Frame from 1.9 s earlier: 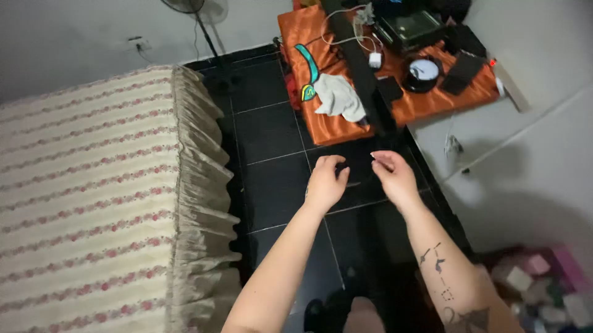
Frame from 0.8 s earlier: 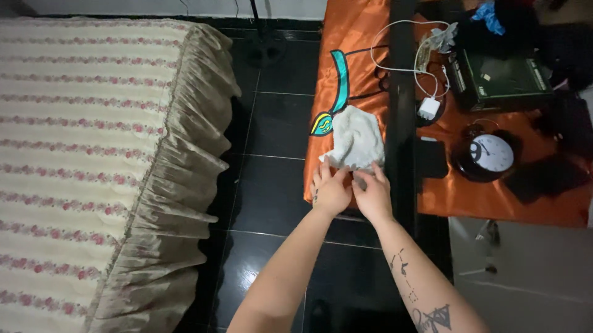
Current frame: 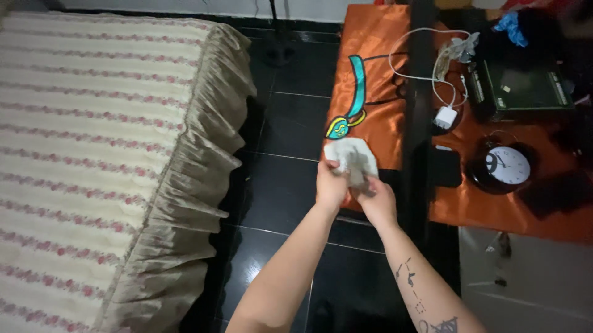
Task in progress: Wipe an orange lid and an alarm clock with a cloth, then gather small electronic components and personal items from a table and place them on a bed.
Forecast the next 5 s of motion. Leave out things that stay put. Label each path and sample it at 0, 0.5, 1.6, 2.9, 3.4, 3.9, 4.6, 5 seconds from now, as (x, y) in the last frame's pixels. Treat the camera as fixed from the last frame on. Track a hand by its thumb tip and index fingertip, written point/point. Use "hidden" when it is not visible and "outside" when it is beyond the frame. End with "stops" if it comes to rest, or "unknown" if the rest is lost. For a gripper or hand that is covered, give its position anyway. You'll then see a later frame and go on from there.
white cloth: (352, 162) (321, 192) outside outside outside outside outside outside
left hand: (348, 171)/(335, 165) (299, 180)/(302, 181) outside outside outside outside outside outside
right hand: (355, 191)/(366, 178) (334, 184)/(335, 176) outside outside outside outside outside outside

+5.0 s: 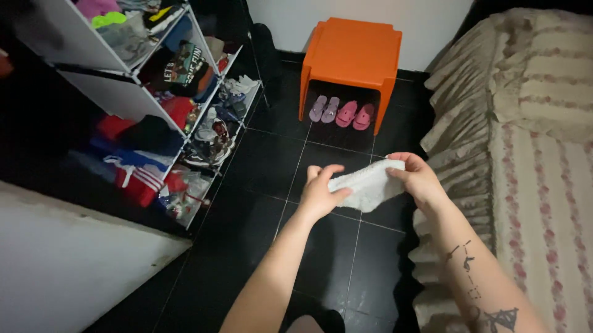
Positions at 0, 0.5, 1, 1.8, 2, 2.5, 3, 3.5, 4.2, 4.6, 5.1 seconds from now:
white cloth: (368, 186) (334, 133) (327, 87) (333, 43) (333, 43) (326, 34) (333, 32) (343, 32) (349, 49) (349, 50) (355, 49)
left hand: (349, 192)/(341, 170) (321, 117)/(313, 115) (313, 81)/(305, 81) (338, 36)/(333, 36) (334, 39)/(334, 39) (324, 28)/(324, 30) (329, 27)/(331, 29) (339, 27)/(340, 30) (343, 43)/(346, 34) (348, 55)/(355, 50) (355, 57)/(363, 50)
right hand: (388, 169)/(388, 159) (350, 144)/(357, 141) (340, 82)/(345, 89) (337, 50)/(335, 53) (337, 44)/(335, 44) (343, 42)/(347, 42) (351, 46)/(356, 47) (357, 53)/(365, 52) (357, 61)/(370, 59) (357, 63)/(370, 61) (365, 62)/(376, 62)

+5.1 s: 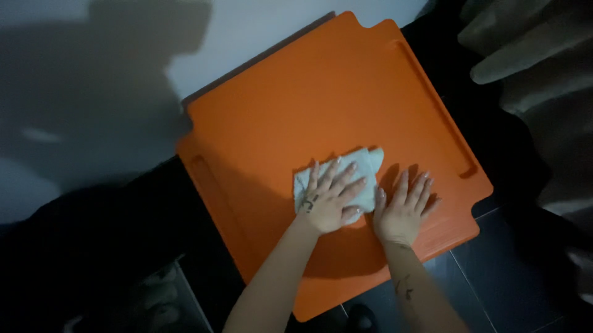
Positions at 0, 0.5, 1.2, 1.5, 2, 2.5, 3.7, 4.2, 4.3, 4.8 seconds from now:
white cloth: (337, 183) (355, 161) (293, 196) (243, 180) (256, 156) (265, 153) (311, 115) (335, 84) (348, 80) (358, 97)
left hand: (361, 211)/(366, 180) (376, 177)/(382, 153) (311, 214)/(313, 190) (260, 193)/(253, 168) (275, 161)/(269, 139) (283, 161)/(273, 139) (336, 126)/(322, 98) (363, 99)/(351, 66) (371, 94)/(367, 65) (375, 113)/(385, 91)
right hand: (380, 190)/(407, 172) (387, 186)/(405, 169) (343, 194)/(360, 175) (309, 186)/(330, 161) (309, 183)/(332, 158) (317, 168)/(339, 144) (342, 153)/(363, 131) (343, 151)/(367, 131) (345, 153)/(370, 131) (354, 152)/(380, 133)

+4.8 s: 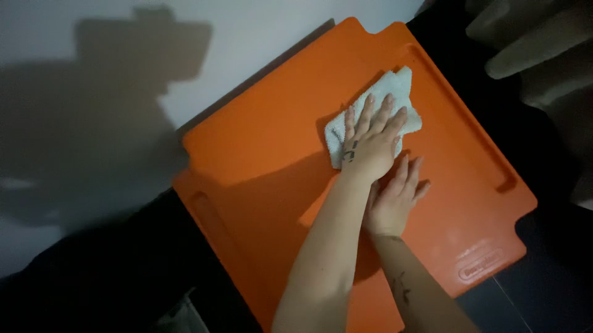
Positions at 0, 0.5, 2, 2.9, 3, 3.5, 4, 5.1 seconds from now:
white cloth: (372, 118) (380, 149) (291, 241) (253, 158) (263, 150) (330, 101) (392, 116) (412, 213)
left hand: (395, 135)/(403, 110) (402, 165)/(408, 143) (317, 258)/(316, 234) (280, 160)/(266, 138) (289, 153)/(278, 130) (355, 111)/(357, 83) (395, 140)/(424, 118) (433, 242)/(440, 222)
right hand: (375, 180)/(403, 158) (393, 193)/(412, 162) (331, 244)/(343, 220) (338, 169)/(370, 141) (339, 174)/(372, 146) (343, 185)/(374, 153) (335, 183)/(363, 152) (450, 240)/(463, 216)

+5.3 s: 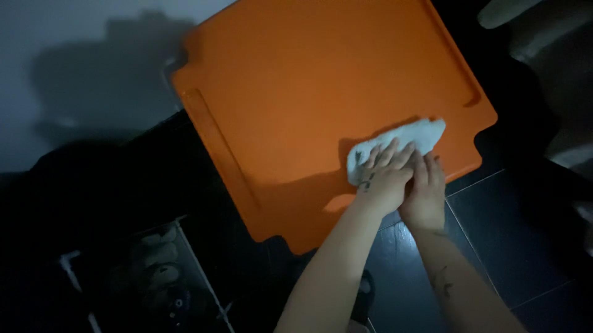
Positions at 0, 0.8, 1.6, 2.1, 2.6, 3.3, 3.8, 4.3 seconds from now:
white cloth: (394, 150) (376, 222) outside hidden hidden hidden hidden hidden
left hand: (405, 176)/(417, 164) (375, 226)/(376, 205) outside unknown
right hand: (405, 177)/(417, 150) (387, 235)/(407, 206) outside unknown

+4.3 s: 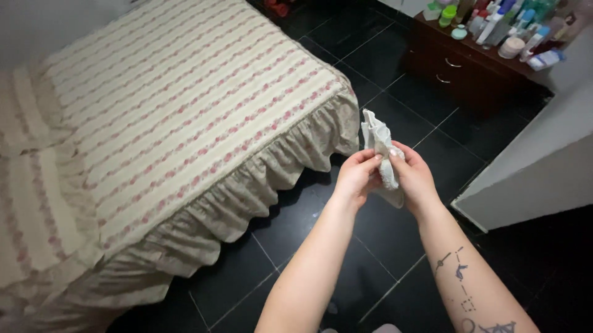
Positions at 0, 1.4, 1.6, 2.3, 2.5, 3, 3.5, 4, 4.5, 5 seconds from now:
white cloth: (382, 155) (454, 32) (447, 14) outside outside outside outside outside outside outside
left hand: (379, 156)/(382, 152) (447, 16)/(447, 15) outside outside outside outside outside outside outside outside
right hand: (394, 154)/(390, 144) (475, 13)/(465, 15) outside/(460, 2) outside outside outside outside outside outside outside

